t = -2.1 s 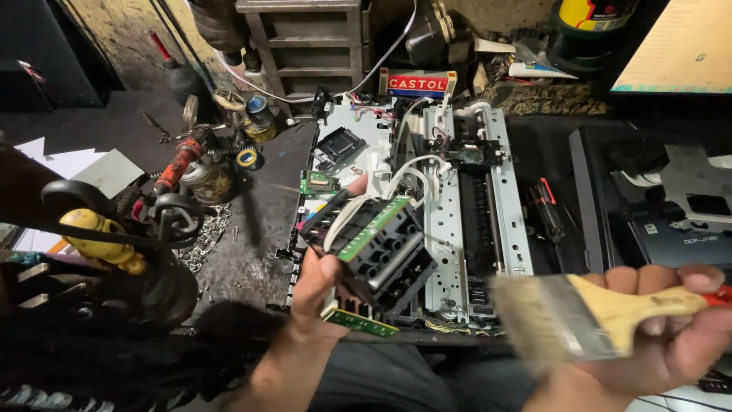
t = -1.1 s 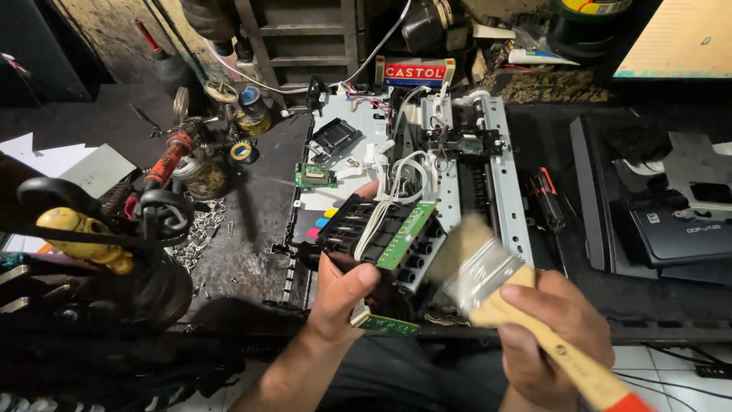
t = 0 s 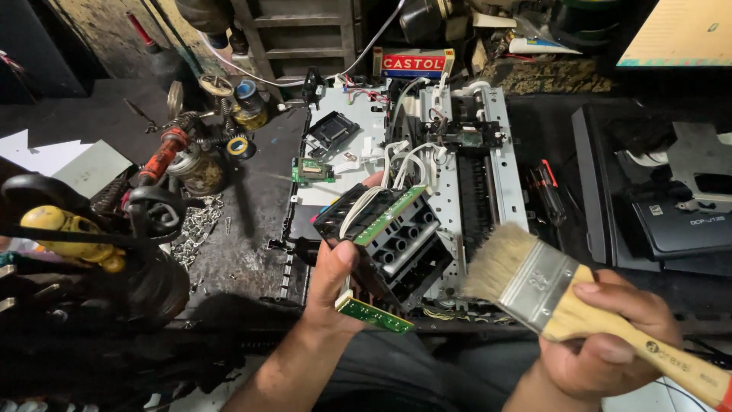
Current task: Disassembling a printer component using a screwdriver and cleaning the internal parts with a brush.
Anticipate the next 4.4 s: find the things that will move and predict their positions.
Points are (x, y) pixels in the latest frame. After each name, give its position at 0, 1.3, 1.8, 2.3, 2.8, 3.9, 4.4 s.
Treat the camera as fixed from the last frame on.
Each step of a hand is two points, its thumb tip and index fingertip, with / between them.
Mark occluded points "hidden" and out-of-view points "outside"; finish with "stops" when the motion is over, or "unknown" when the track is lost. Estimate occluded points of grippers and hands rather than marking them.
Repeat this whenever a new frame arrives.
wooden paintbrush with red handle tip: (583, 311) (490, 308) (501, 333) (515, 330) (527, 330) (484, 313) (489, 317)
black ink cartridge holder with colored tabs and green circuit boards: (383, 246) (356, 228) (361, 225) (372, 230) (359, 219) (355, 230) (348, 237)
left hand: (351, 248)/(383, 176) (371, 273)/(310, 178) (351, 268)/(323, 188) (348, 275)/(341, 185) (355, 256)/(335, 183) (375, 259)/(307, 184) (363, 273)/(304, 183)
right hand: (615, 348)/(601, 299) (417, 322)/(467, 236) (435, 334)/(464, 255) (460, 319)/(468, 307) (478, 319)/(484, 310) (423, 317)/(434, 280) (443, 309)/(445, 282)

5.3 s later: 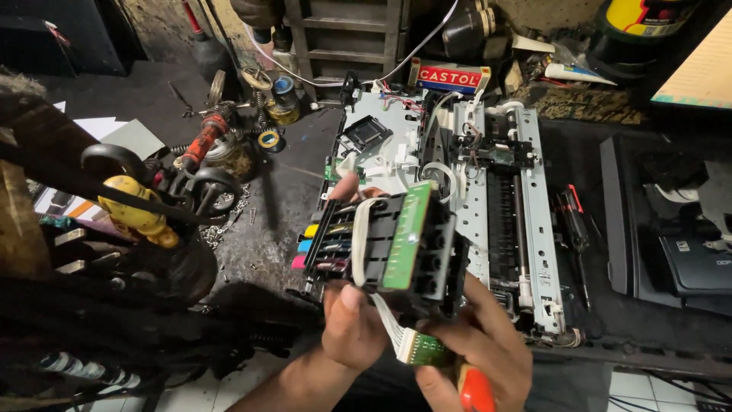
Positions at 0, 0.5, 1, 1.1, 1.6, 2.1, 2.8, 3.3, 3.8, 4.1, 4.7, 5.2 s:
wooden paintbrush with red handle tip: (467, 380) (486, 367) (645, 362) (643, 342) (550, 337) (509, 366) (610, 344) (607, 348) (629, 364) (554, 400) (687, 375) (648, 351)
black ink cartridge holder with colored tabs and green circuit boards: (387, 246) (391, 237) (402, 240) (403, 245) (402, 253) (389, 251) (391, 246) (394, 250) (407, 266) (413, 270) (389, 268) (401, 277)
left hand: (352, 290)/(351, 234) (393, 280)/(404, 226) (381, 266)/(395, 235) (385, 276)/(378, 259) (390, 295)/(392, 222) (383, 291)/(370, 234) (373, 274)/(407, 184) (384, 293)/(383, 239) (399, 317)/(416, 206) (415, 328)/(419, 209) (399, 324)/(392, 185) (412, 330)/(391, 196)
right hand: (417, 358)/(418, 318) (440, 351)/(439, 308) (660, 344)/(612, 326) (650, 373)/(701, 338) (550, 373)/(560, 323) (522, 392)/(533, 344) (649, 349)/(650, 332) (644, 381)/(621, 341) (635, 345)/(573, 379) (569, 406)/(549, 388) (645, 347)/(608, 310) (685, 371)/(666, 345)

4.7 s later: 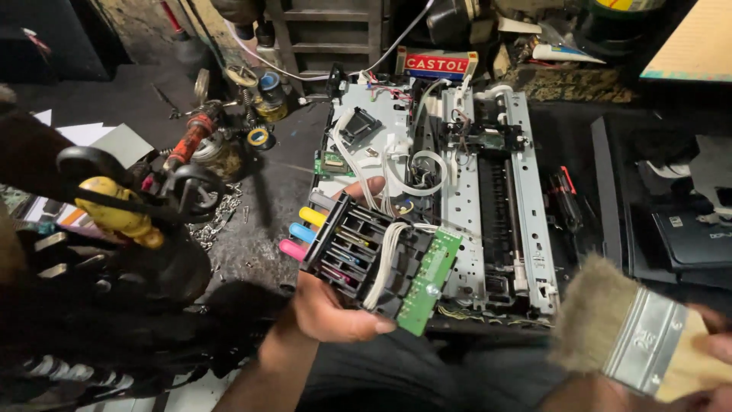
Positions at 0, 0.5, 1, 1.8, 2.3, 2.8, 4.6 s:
wooden paintbrush with red handle tip: (686, 355) (645, 333) (616, 326) (618, 325) (605, 325) (621, 317) (648, 265)
black ink cartridge holder with colored tabs and green circuit boards: (377, 263) (390, 272) (396, 283) (399, 293) (397, 290) (389, 260) (322, 220)
left hand: (389, 319)/(378, 179) (402, 325)/(377, 191) (402, 334)/(381, 203) (393, 332)/(388, 224) (393, 334)/(386, 223) (374, 301)/(380, 195) (323, 234)/(299, 194)
right hand: (643, 329)/(606, 294) (683, 351)/(664, 326) (656, 347)/(644, 326) (657, 345)/(644, 330) (643, 343)/(630, 317) (654, 319)/(654, 366) (678, 334)/(634, 296)

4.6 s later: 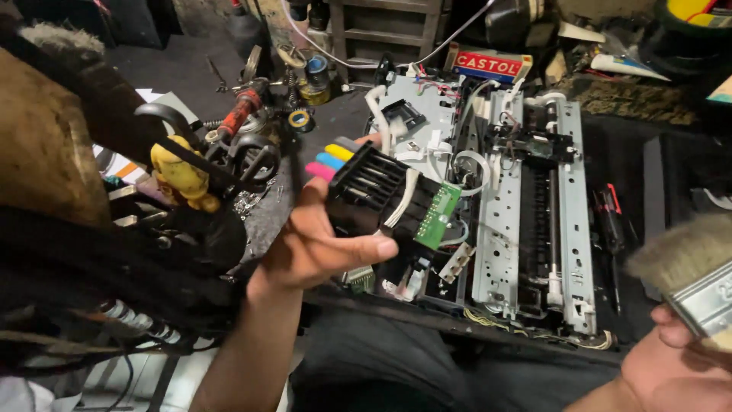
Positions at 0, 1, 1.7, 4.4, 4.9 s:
wooden paintbrush with red handle tip: (707, 292) (694, 301) outside (633, 210) (633, 210)
black ink cartridge holder with colored tabs and green circuit boards: (387, 200) (365, 248) (365, 257) (375, 244) (375, 244)
left hand: (383, 215)/(370, 171) (379, 292)/(349, 215) (374, 292)/(351, 224) unknown
right hand: outside/(684, 322) outside/(706, 323) outside (697, 391)/(670, 331) (600, 261)/(595, 255)

